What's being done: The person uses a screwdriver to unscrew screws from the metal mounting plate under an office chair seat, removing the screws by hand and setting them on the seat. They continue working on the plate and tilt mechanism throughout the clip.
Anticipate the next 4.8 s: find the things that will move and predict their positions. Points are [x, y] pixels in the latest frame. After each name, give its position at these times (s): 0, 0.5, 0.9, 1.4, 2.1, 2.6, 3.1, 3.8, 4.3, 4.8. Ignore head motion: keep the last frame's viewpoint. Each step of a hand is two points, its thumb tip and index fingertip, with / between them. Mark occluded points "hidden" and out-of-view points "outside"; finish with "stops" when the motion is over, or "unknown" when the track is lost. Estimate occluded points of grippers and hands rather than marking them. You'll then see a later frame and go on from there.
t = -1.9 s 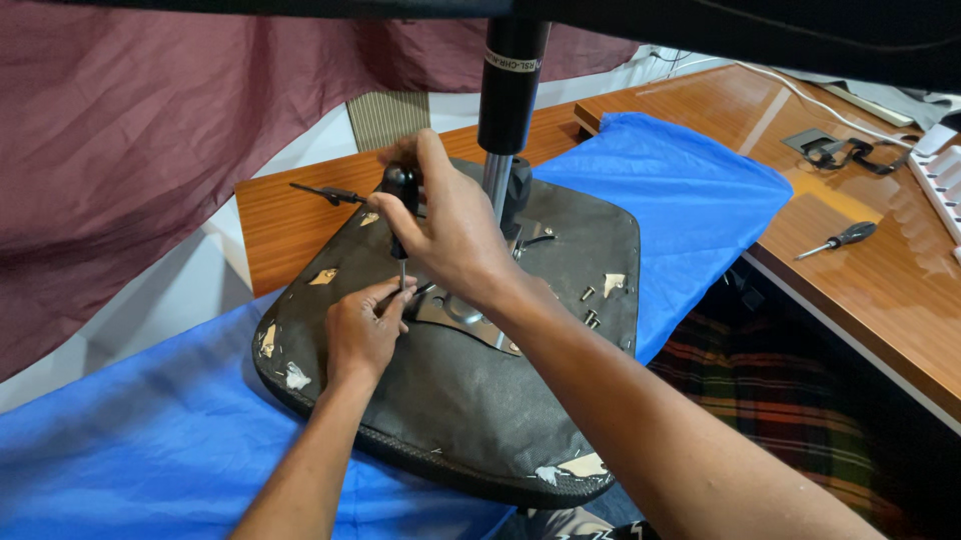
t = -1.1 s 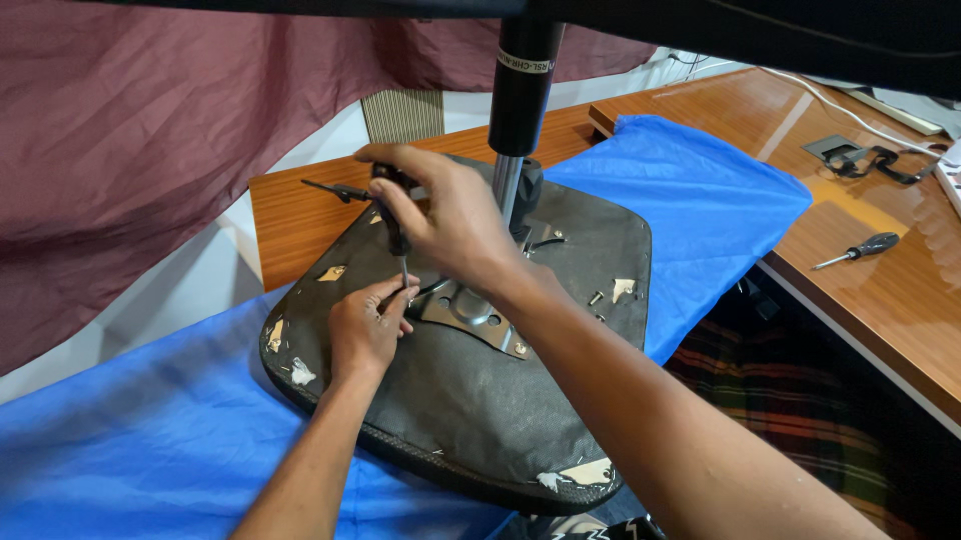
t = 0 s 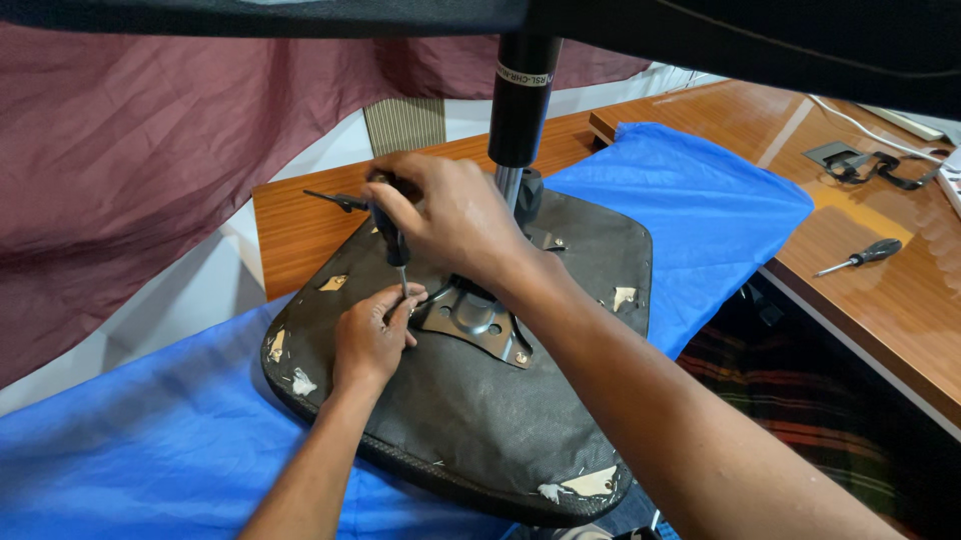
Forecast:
right hand: [367, 188]/[375, 168] [380, 208]/[354, 165] [353, 195]/[363, 166] [365, 171]/[381, 147] [359, 184]/[345, 137] [366, 190]/[351, 166] [375, 176]/[373, 158] [365, 185]/[378, 165] [376, 190]/[382, 169] [359, 191]/[367, 163]

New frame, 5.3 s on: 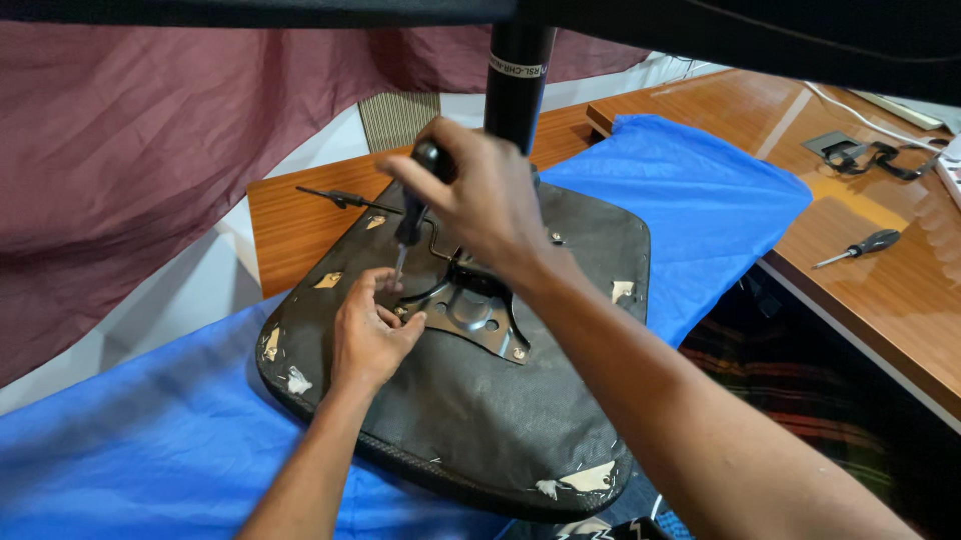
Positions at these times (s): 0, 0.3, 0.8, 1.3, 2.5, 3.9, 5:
large black-handled screwdriver: [411, 219] [437, 202] [440, 215] [452, 218] [449, 224] [460, 233] [385, 245]
left hand: [423, 316]/[396, 276] [406, 320]/[386, 287] [396, 305]/[389, 292] [395, 312]/[398, 295] [400, 305]/[397, 294] [381, 303]/[381, 287] [381, 306]/[387, 294]
right hand: [386, 167]/[426, 170] [409, 138]/[460, 146] [417, 148]/[461, 151] [435, 151]/[479, 157] [435, 151]/[479, 163] [447, 174]/[481, 183] [331, 213]/[364, 190]

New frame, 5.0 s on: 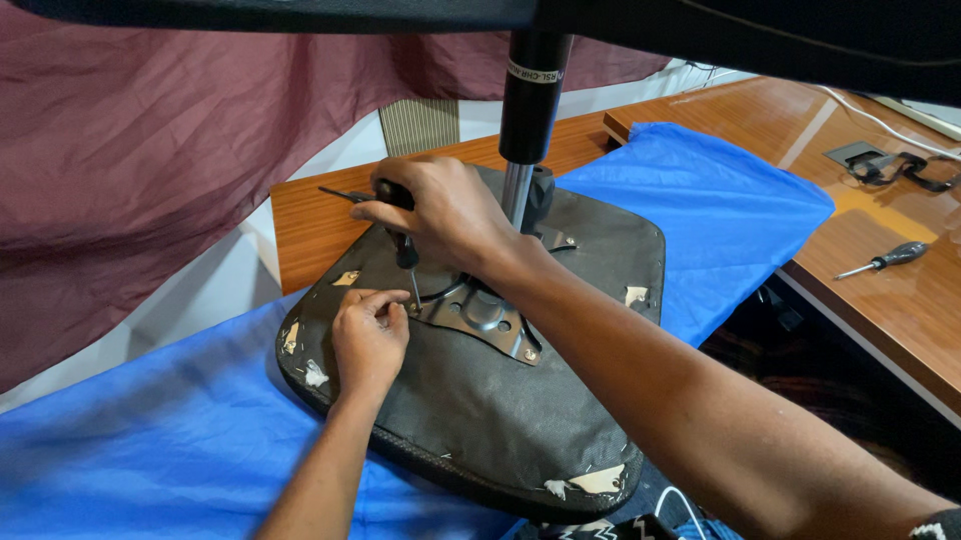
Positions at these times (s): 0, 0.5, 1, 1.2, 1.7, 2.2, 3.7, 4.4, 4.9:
large black-handled screwdriver: [404, 246] [404, 246] [398, 248] [398, 248] [421, 247] [432, 251] [426, 238] [416, 238] [413, 240]
left hand: [397, 306]/[403, 294] [400, 307]/[406, 296] [406, 310]/[409, 298] [410, 312]/[412, 299] [410, 316]/[415, 300] [409, 316]/[414, 299] [415, 313]/[410, 293] [422, 308]/[417, 296] [423, 309]/[417, 299]
right hand: [353, 214]/[384, 192] [353, 209]/[383, 187] [361, 214]/[365, 173] [352, 206]/[356, 163] [402, 206]/[412, 175] [420, 206]/[435, 169] [407, 193]/[423, 163] [389, 178]/[408, 158] [397, 182]/[418, 184]

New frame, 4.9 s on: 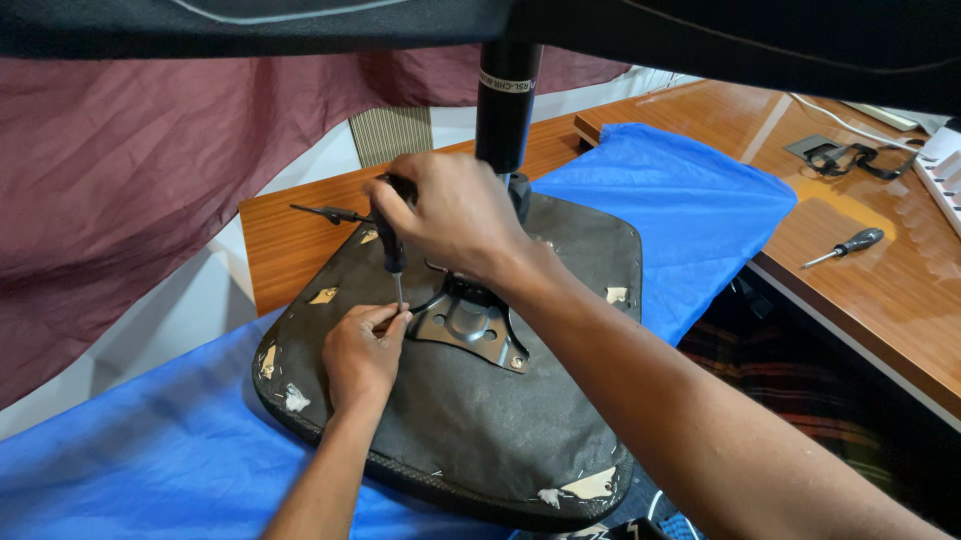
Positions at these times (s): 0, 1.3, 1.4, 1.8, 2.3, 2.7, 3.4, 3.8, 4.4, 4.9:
right hand: [373, 188]/[395, 189] [349, 195]/[346, 170] [350, 209]/[378, 184] [385, 204]/[360, 173] [359, 188]/[377, 199] [355, 192]/[372, 163] [352, 207]/[400, 209] [345, 228]/[362, 186] [356, 213]/[392, 200] [349, 210]/[388, 208]

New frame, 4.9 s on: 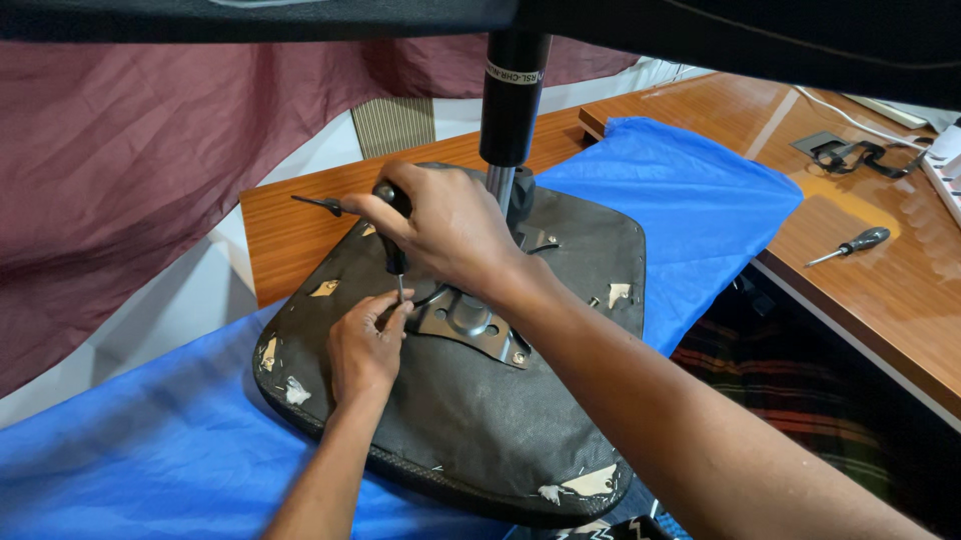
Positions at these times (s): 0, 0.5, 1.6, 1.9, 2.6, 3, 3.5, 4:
large black-handled screwdriver: [393, 251] [384, 239] [387, 246] [404, 241] [404, 246] [393, 261] [355, 265] [362, 268]
left hand: [408, 306]/[405, 290] [399, 305]/[402, 291] [400, 307]/[395, 295] [368, 238]/[367, 226] [407, 200]/[391, 169] [391, 214]/[363, 185] [333, 214]/[312, 185] [350, 221]/[321, 194]
right hand: [356, 207]/[393, 205] [377, 215]/[369, 145] [367, 221]/[374, 178] [377, 224]/[415, 209] [399, 263]/[406, 235] [395, 289]/[401, 265] [363, 292]/[365, 259] [362, 296]/[376, 276]

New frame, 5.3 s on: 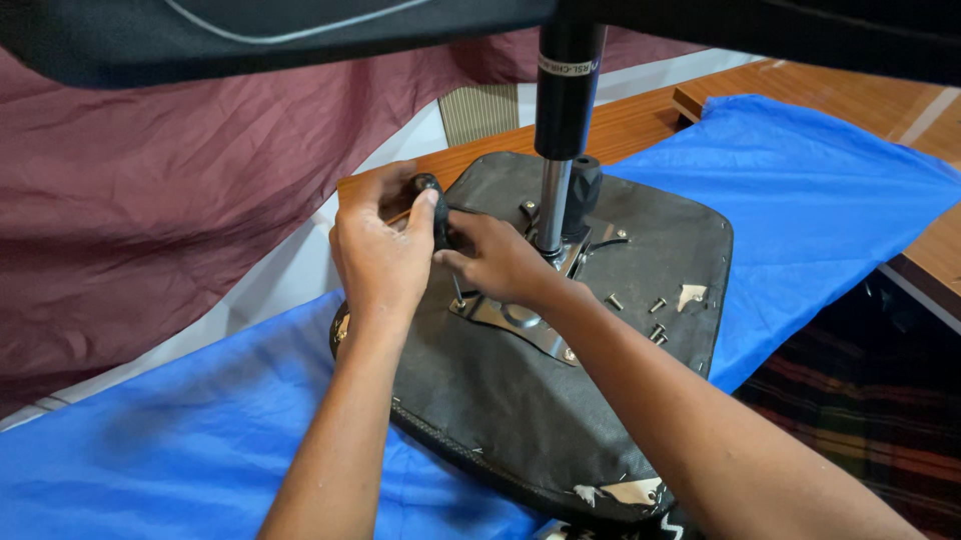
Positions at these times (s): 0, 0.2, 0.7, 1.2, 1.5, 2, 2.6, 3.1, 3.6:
left hand: [431, 186]/[412, 164] [438, 190]/[409, 176] [439, 195]/[410, 170] [431, 194]/[394, 178] [432, 189]/[410, 167] [426, 188]/[413, 162] [425, 184]/[399, 163] [422, 181]/[403, 160] [427, 189]/[406, 167]

